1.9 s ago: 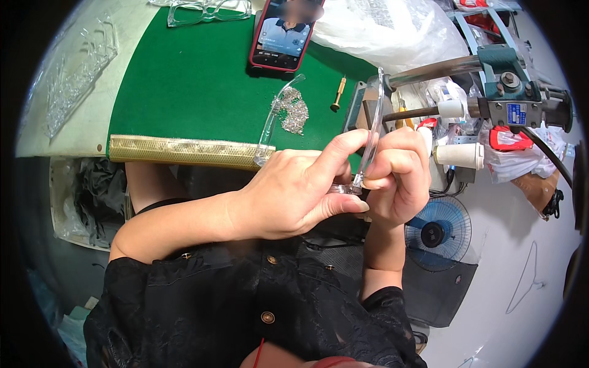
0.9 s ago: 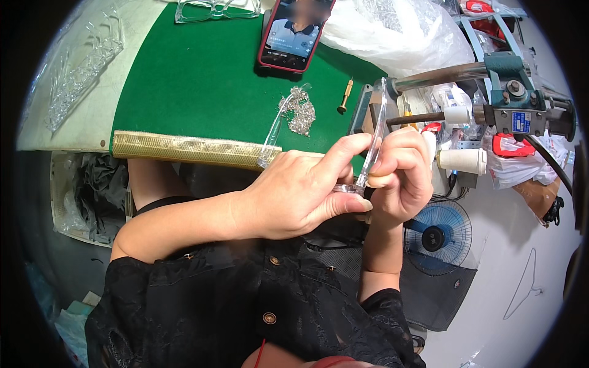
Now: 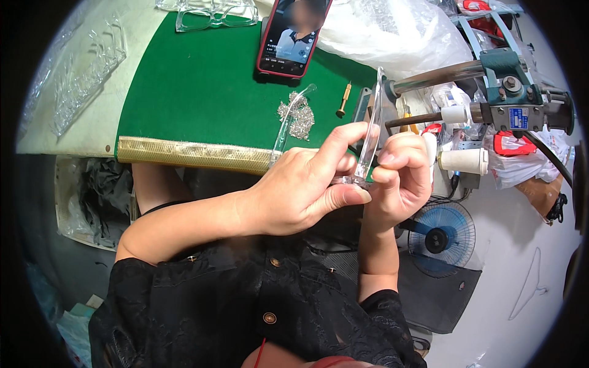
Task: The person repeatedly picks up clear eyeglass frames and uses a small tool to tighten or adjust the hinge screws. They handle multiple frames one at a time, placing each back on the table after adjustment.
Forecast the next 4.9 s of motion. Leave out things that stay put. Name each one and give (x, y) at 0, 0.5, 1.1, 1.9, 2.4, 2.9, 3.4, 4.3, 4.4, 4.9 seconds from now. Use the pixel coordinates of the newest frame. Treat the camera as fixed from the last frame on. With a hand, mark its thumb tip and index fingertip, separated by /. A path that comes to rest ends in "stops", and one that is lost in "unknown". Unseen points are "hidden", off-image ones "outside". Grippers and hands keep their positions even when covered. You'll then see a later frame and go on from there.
clear eyeglass frame: (342, 180) (399, 149) (434, 127) (436, 123) (54, 179) (49, 159) (77, 102) hidden hidden hidden
left hand: (367, 203)/(360, 127) (388, 156)/(388, 139) (429, 136)/(418, 128) (424, 135)/(417, 128) (44, 177)/(57, 169) (38, 162)/(50, 147) (67, 132)/(72, 77) unknown
right hand: (373, 169)/(377, 158) (430, 153)/(421, 135) (457, 127)/(456, 125) (548, 186)/(556, 168) (363, 142)/(375, 132) (363, 140)/(370, 131) (357, 142)/(364, 134) (352, 153)/(356, 147) (352, 153)/(354, 148) (345, 148)/(348, 139)

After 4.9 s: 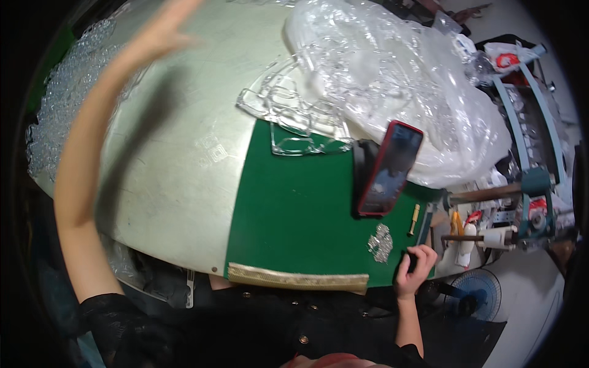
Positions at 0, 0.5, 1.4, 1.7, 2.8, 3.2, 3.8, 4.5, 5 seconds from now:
clear eyeglass frame: hidden hidden (250, 13) (296, 44) (177, 93) (271, 226) (336, 306) (363, 309) (400, 307)
left hand: (178, 49)/(206, 5) (329, 95)/(346, 68) outside outside (261, 25)/(255, 20) (221, 207)/(265, 128) (357, 321)/(348, 263) (373, 317)/(395, 279) (405, 318)/(426, 280)
right hand: (408, 257)/(412, 251) (404, 258)/(409, 255) (386, 270)/(389, 260) (379, 277)/(386, 262) (397, 263)/(397, 258) (391, 261)/(392, 259) (388, 267)/(391, 266) (392, 265)/(396, 267) (414, 308)/(422, 300)

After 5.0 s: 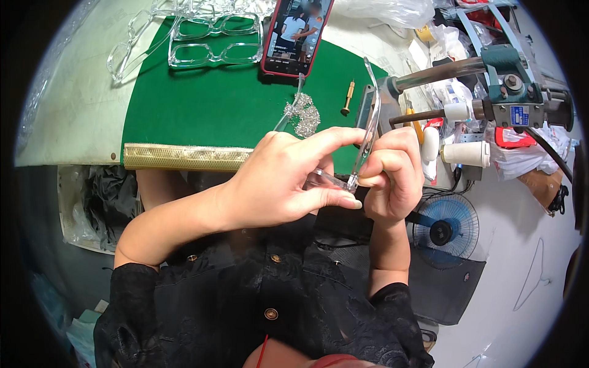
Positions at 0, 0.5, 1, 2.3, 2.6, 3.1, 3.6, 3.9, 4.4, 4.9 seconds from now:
clear eyeglass frame: (329, 178) (329, 175) (327, 177) (325, 173) (329, 172) (333, 173) (353, 159) (401, 136) (434, 119) (436, 110)
left hand: (345, 201)/(363, 134) (347, 204)/(363, 137) (346, 204)/(362, 136) (343, 194)/(360, 130) (344, 192)/(363, 128) (350, 197)/(367, 134) (367, 179)/(385, 119) (402, 149)/(410, 129) (425, 131)/(427, 129) (428, 127)/(430, 124)
right hand: (352, 175)/(364, 167) (354, 181)/(364, 166) (352, 179)/(364, 166) (344, 177)/(363, 167) (353, 168)/(366, 164) (353, 188)/(377, 163) (379, 183)/(386, 144) (431, 145)/(432, 121) (453, 124)/(447, 119) (552, 179)/(554, 157)

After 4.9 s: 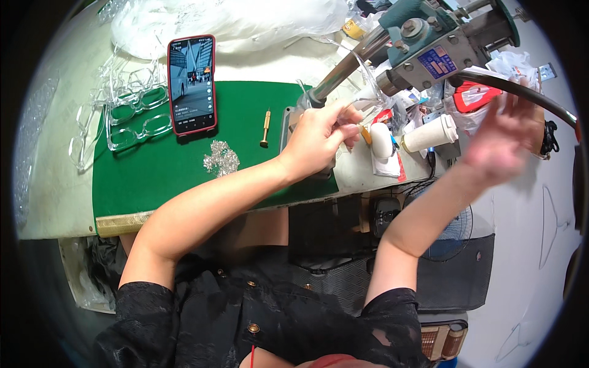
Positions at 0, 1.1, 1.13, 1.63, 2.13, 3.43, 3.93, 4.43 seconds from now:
clear eyeglass frame: (354, 106) (78, 220) (80, 215) (121, 216) (148, 229) (155, 228) (156, 228) (165, 234)
left hand: (350, 128)/(353, 123) (58, 187)/(49, 168) (56, 192)/(55, 167) (121, 232)/(120, 167) (148, 242)/(136, 174) (167, 261)/(139, 175) (167, 261)/(142, 175) (185, 271)/(155, 177)
right hand: (523, 120)/(518, 92) (256, 184)/(250, 174) (255, 184)/(249, 173) (260, 187)/(256, 183) (260, 193)/(252, 184) (255, 189)/(255, 183) (250, 188)/(253, 184) (247, 187)/(252, 184)

